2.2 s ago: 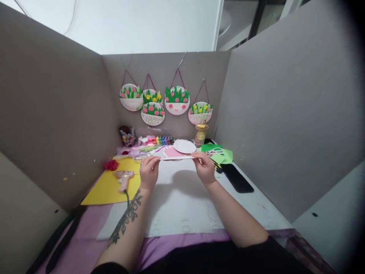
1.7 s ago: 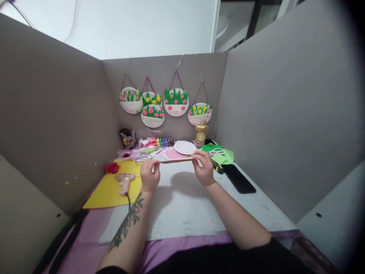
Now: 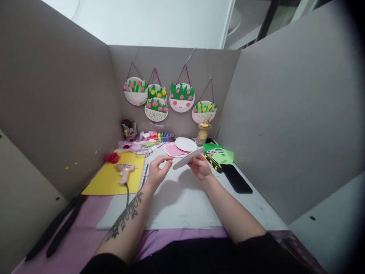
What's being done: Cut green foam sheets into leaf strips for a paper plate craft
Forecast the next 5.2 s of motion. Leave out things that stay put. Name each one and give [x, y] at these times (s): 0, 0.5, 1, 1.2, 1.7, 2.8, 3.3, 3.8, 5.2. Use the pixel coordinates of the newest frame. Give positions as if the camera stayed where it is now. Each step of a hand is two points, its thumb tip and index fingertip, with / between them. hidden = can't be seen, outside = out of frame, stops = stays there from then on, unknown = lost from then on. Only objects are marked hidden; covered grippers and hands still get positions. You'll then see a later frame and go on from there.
white paper plate with half-plate pocket: [188, 158] [186, 160] [189, 159] [189, 160] [184, 160] [195, 153] [195, 159] [185, 163] [183, 167]
left hand: [171, 161]/[172, 160] [175, 164]/[176, 164] [179, 168]/[176, 170] [178, 166]/[176, 168] [172, 162]/[172, 162] [159, 152]/[155, 154] [160, 159]/[160, 164] [164, 165]/[166, 166] [160, 162]/[162, 162]
right hand: [193, 157]/[191, 155] [191, 160]/[187, 157] [192, 159]/[187, 155] [193, 160]/[188, 157] [185, 160]/[184, 156] [205, 154]/[206, 152] [205, 153]/[208, 152] [195, 155]/[196, 152] [201, 135]/[201, 134]

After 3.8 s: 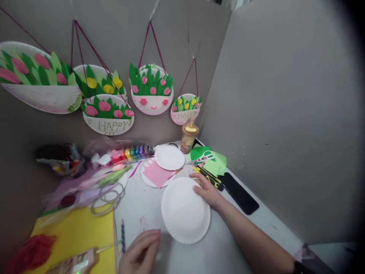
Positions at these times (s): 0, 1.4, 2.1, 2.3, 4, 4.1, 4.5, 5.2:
white paper plate with half-plate pocket: [185, 210] [185, 222] stops
plain white paper plate: [169, 157] [169, 157] [169, 157] [169, 157] [169, 157] [169, 157] [169, 157] [167, 150]
stack of dark and light green sheets: [206, 158] [207, 156] [207, 132] [199, 128] hidden [146, 216] [151, 215] [153, 221]
small light green sheet: [212, 167] [212, 167] [212, 167] [212, 167] [219, 152] [219, 149] [161, 229] [153, 237]
left hand: [158, 245]/[161, 243] [146, 238]/[151, 236] [153, 250]/[158, 248] [155, 245]/[151, 234] unknown
right hand: [193, 186]/[191, 177] [188, 144]/[187, 142] [217, 125]/[213, 125] [219, 128]/[214, 125] [220, 154]/[218, 149] [219, 152]/[215, 148] [170, 213]/[165, 210] [175, 159]/[170, 152]

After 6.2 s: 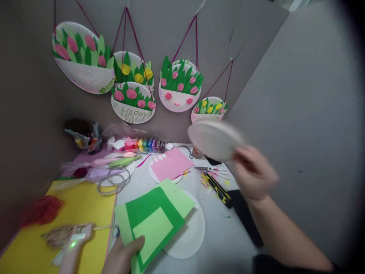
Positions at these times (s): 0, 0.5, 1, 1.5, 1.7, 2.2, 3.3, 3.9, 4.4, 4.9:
plain white paper plate: [217, 140] [216, 147] [221, 153] stops
stack of dark and light green sheets: [153, 216] [154, 217] [154, 218] [153, 218] [153, 216] [155, 218] [121, 205] [136, 205] [136, 205] [136, 208]
small light green sheet: [153, 231] [155, 231] [154, 232] [153, 231] [153, 230] [155, 231] [126, 215] [138, 216] [139, 218] [138, 220]
pink sheet with cutouts: [172, 165] [172, 165] [170, 166] [198, 158] [216, 156] [227, 150] [227, 161] stops
yellow and black utility knife: [217, 188] [217, 188] [217, 188] [217, 188] [217, 188] [217, 188] hidden [222, 186] [221, 179] [211, 169]
left hand: [147, 235]/[141, 218] [150, 240]/[148, 220] [149, 240]/[146, 217] [148, 238]/[145, 218] [149, 238]/[145, 217] [151, 238]/[147, 218] [123, 221]/[119, 206] [136, 222]/[131, 207] [135, 225]/[133, 210] [136, 226]/[134, 211]
right hand: [235, 158]/[234, 150] [221, 156]/[215, 150] [193, 172]/[186, 170] [215, 155]/[208, 152] [244, 157]/[236, 149] [237, 155]/[231, 149] [177, 156]/[173, 152] [225, 196]/[225, 185] [223, 184]/[223, 180] [212, 163]/[215, 168]

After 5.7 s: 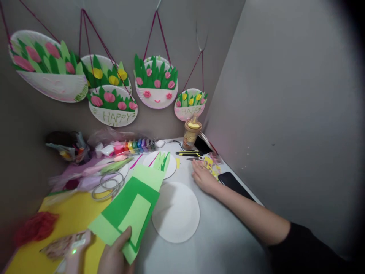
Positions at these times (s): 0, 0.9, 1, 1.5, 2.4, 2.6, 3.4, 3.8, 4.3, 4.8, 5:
white paper plate with half-plate pocket: [176, 212] [176, 212] [176, 212] [176, 212] [185, 162] [182, 160] [188, 156] stops
stack of dark and light green sheets: [130, 205] [131, 206] [132, 207] [132, 205] [123, 198] [128, 196] [155, 201] [150, 179] [166, 162] [177, 167] [177, 179]
small light green sheet: [135, 218] [136, 217] [136, 217] [135, 217] [128, 212] [133, 211] [163, 215] [161, 186] [182, 174] [186, 178] [191, 189]
small yellow sheet piece: [178, 163] [187, 160] [182, 156] [165, 148] stops
left hand: [132, 224]/[125, 211] [132, 223]/[130, 212] [133, 224]/[131, 212] [132, 226]/[127, 213] [123, 222]/[114, 210] [124, 222]/[114, 210] [148, 222]/[143, 216] [147, 197]/[143, 192] [166, 176]/[163, 171] [179, 173]/[178, 170] [181, 182]/[179, 178]
right hand: [190, 173]/[189, 162] [188, 157]/[187, 156] [185, 155]/[184, 152] [170, 145]/[170, 145] [196, 157]/[194, 154] [195, 154]/[195, 148] [170, 209]/[167, 199] [186, 176]/[185, 171] [193, 163]/[192, 160] [189, 180]/[182, 170] [188, 191]/[182, 181]

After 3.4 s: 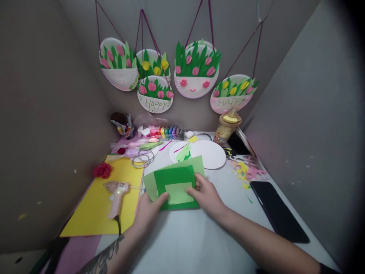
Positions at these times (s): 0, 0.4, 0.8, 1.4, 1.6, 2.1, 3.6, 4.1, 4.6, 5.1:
stack of dark and light green sheets: [175, 181] [174, 162] [192, 150] [202, 158] [200, 169] [194, 153] [198, 150] stops
small light green sheet: [179, 193] [182, 170] [204, 165] [209, 171] [211, 182] [219, 171] [181, 180] stops
left hand: [166, 193]/[163, 188] [168, 174]/[166, 169] [188, 162]/[187, 158] [202, 163]/[201, 160] [202, 172]/[201, 168] [191, 162]/[187, 156] [174, 193]/[175, 194] [175, 192]/[176, 196] [175, 188]/[174, 195] [175, 188]/[174, 193]
right hand: [186, 191]/[185, 182] [207, 166]/[208, 162] [220, 158]/[219, 155] [211, 174]/[205, 162] [208, 183]/[203, 172] [223, 169]/[221, 166] [189, 188]/[189, 190] [188, 188]/[188, 192] [190, 184]/[190, 188] [190, 183]/[191, 187]

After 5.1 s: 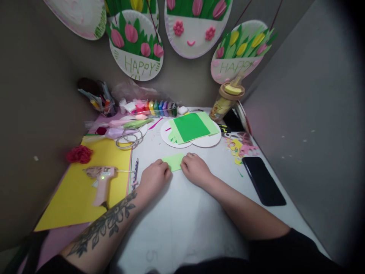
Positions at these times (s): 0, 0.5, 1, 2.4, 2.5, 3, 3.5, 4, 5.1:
left hand: [167, 170]/[166, 174] [166, 170]/[166, 173] [168, 176]/[173, 172] [167, 176]/[170, 174] [168, 175]/[170, 174] [170, 171]/[169, 173] [165, 170]/[165, 176] [163, 169]/[163, 173] [162, 178]/[163, 178]
right hand: [183, 163]/[184, 166] [182, 163]/[183, 166] [181, 170]/[176, 170] [182, 169]/[182, 170] [182, 168]/[182, 170] [179, 168]/[179, 169] [184, 165]/[185, 167] [184, 164]/[186, 166] [191, 169]/[186, 168]

